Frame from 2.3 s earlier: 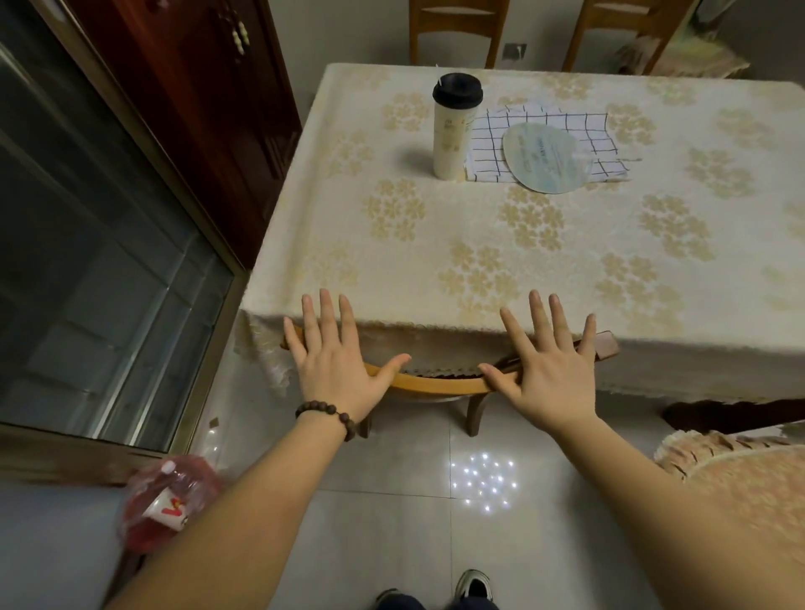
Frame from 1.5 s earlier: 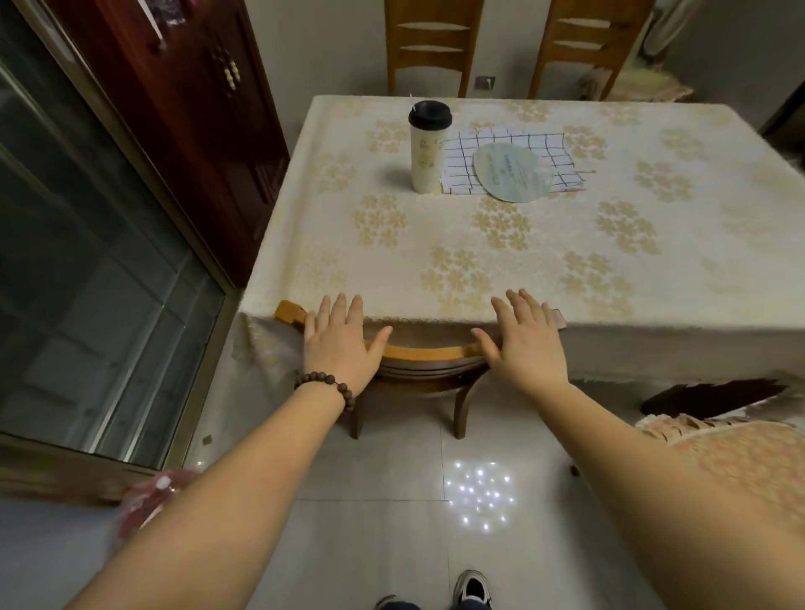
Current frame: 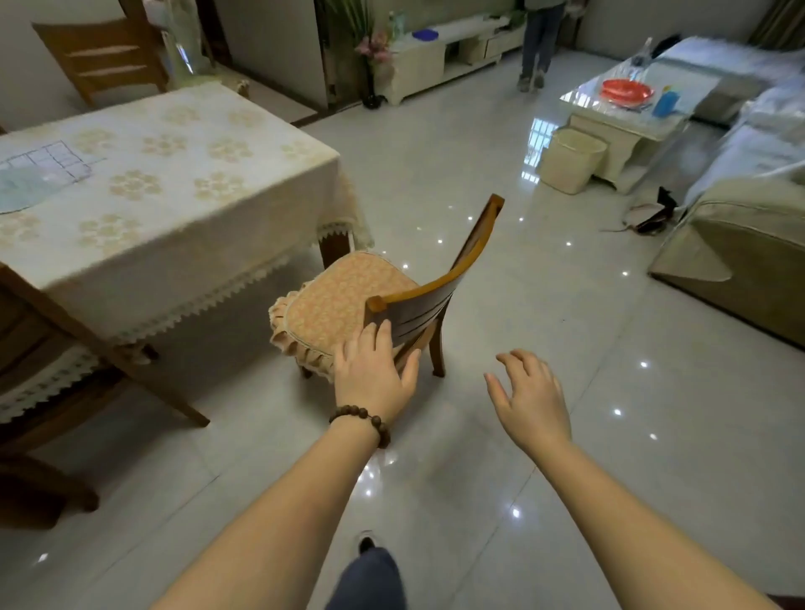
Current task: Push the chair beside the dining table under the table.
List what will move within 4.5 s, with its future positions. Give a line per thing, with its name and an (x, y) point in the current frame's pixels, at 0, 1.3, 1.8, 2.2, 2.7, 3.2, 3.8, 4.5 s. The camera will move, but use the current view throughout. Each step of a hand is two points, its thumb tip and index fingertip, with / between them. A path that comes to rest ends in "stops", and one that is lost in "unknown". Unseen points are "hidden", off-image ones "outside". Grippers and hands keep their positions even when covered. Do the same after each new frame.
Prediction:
wooden chair with peach cushion: (384, 308) (421, 272) (388, 262) (325, 257) (294, 243) (270, 221) (260, 215) (259, 218)
left hand: (414, 347)/(386, 321) (456, 266)/(397, 272) (415, 258)/(369, 279) (336, 238)/(291, 258) (293, 220)/(255, 235) (256, 189)/(223, 207) (248, 188)/(214, 207) (238, 188)/(208, 194)
right hand: (491, 372)/(500, 358) (468, 260)/(447, 244) (428, 249)/(415, 236) (351, 237)/(346, 222) (309, 218)/(320, 206) (274, 192)/(283, 183) (269, 179)/(274, 168) (265, 169)/(268, 166)

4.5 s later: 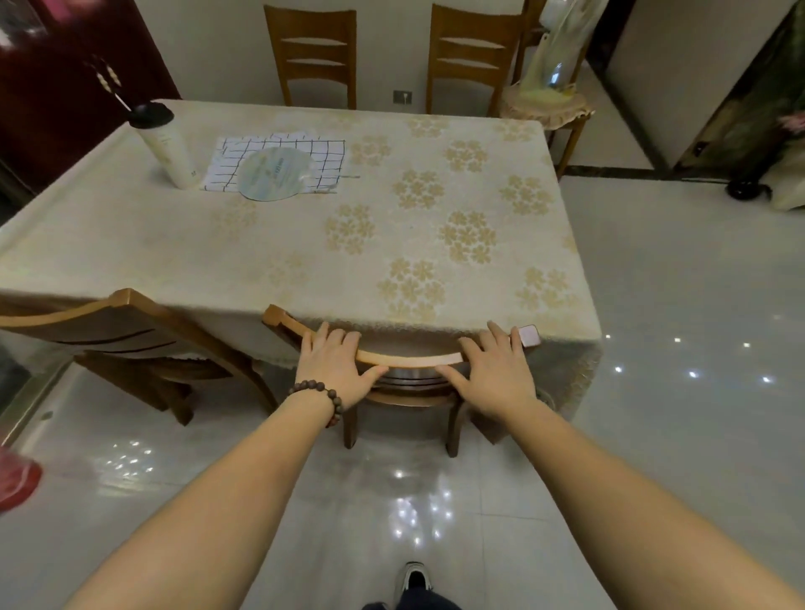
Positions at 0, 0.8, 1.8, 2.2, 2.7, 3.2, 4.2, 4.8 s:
left hand: (386, 359)/(358, 331) (685, 388)/(656, 338) (694, 195)/(662, 183) (656, 134)/(627, 130) (626, 64)/(601, 62) (564, 36)/(544, 37) (507, 21)/(496, 21) (514, 32)/(503, 33)
right hand: (439, 360)/(461, 337) (732, 409)/(749, 393) (740, 196)/(741, 193) (689, 133)/(688, 131) (652, 63)/(648, 60) (581, 31)/(576, 26) (491, 25)/(478, 14) (495, 36)/(489, 32)

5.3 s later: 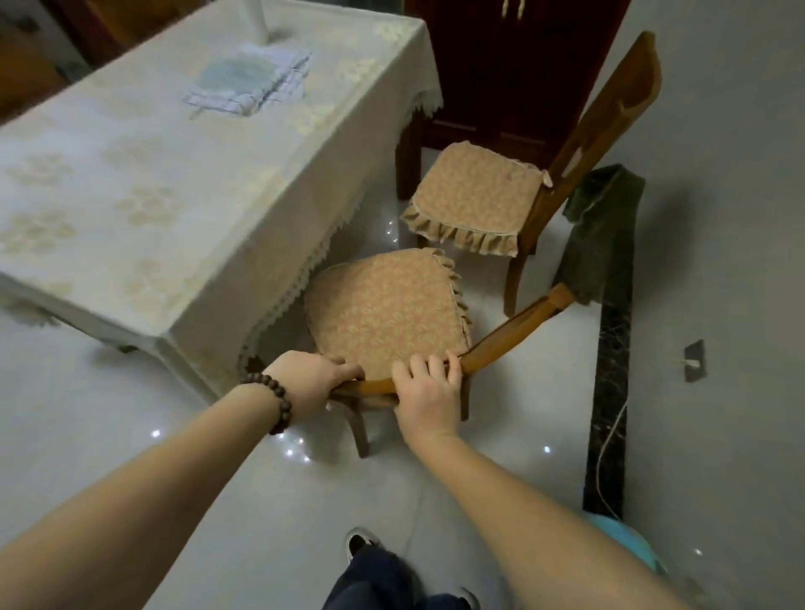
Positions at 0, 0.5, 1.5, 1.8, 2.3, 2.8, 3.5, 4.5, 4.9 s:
wooden chair with peach cushion: (402, 346) (395, 336) (389, 302) (376, 283) (346, 253) (333, 243) (336, 234) (300, 229) (467, 143)
left hand: (333, 399)/(364, 372) (383, 390)/(349, 365) (431, 303)/(391, 325) (413, 271)/(379, 290) (347, 236)/(320, 250) (318, 241)/(289, 253) (339, 211)/(296, 236) (288, 210)/(239, 230) (288, 207)/(233, 214)
right hand: (403, 392)/(403, 383) (465, 374)/(461, 319) (476, 266)/(465, 251) (449, 235)/(441, 221) (381, 190)/(373, 185) (354, 205)/(331, 187) (361, 192)/(337, 178) (314, 195)/(285, 173) (310, 189)/(274, 162)

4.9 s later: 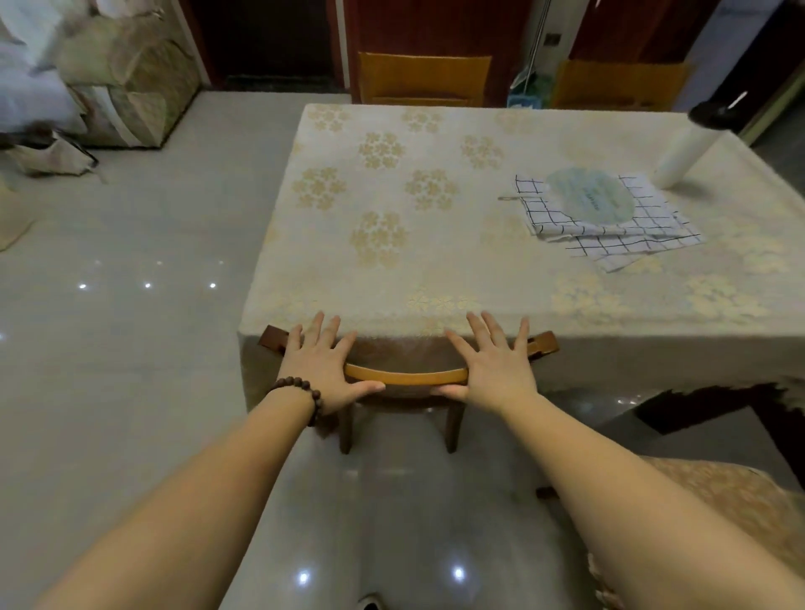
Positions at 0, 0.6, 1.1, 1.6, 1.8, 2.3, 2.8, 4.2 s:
wooden chair with peach cushion: (723, 522) (723, 522) (723, 522) (723, 522) outside outside outside (690, 498)
left hand: (384, 379)/(357, 325) (540, 473)/(523, 407) outside outside outside outside outside outside
right hand: (432, 384)/(446, 321) (594, 488)/(626, 446) outside outside outside outside outside outside

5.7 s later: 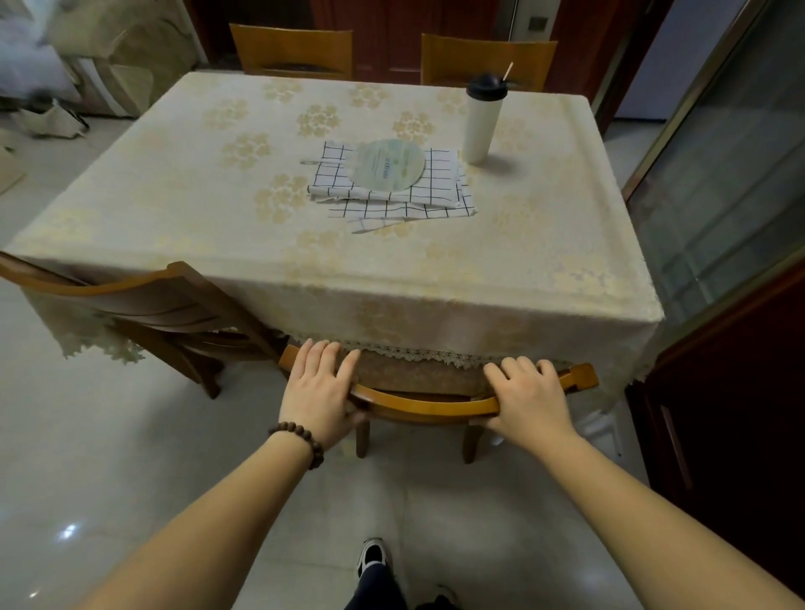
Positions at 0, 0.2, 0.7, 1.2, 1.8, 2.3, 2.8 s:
wooden chair with peach cushion: (421, 396) (422, 395) (387, 370) (436, 350) (415, 339) (416, 339) (408, 345)
left hand: (379, 411)/(357, 350) (396, 406)/(355, 354) (340, 359)/(315, 307) (411, 343)/(377, 293) (379, 321)/(351, 270) (389, 324)/(357, 268) (382, 319)/(359, 263)
right hand: (484, 434)/(497, 383) (491, 427)/(510, 400) (422, 387)/(444, 370) (495, 354)/(509, 331) (459, 347)/(478, 327) (464, 339)/(483, 318) (462, 341)/(476, 296)

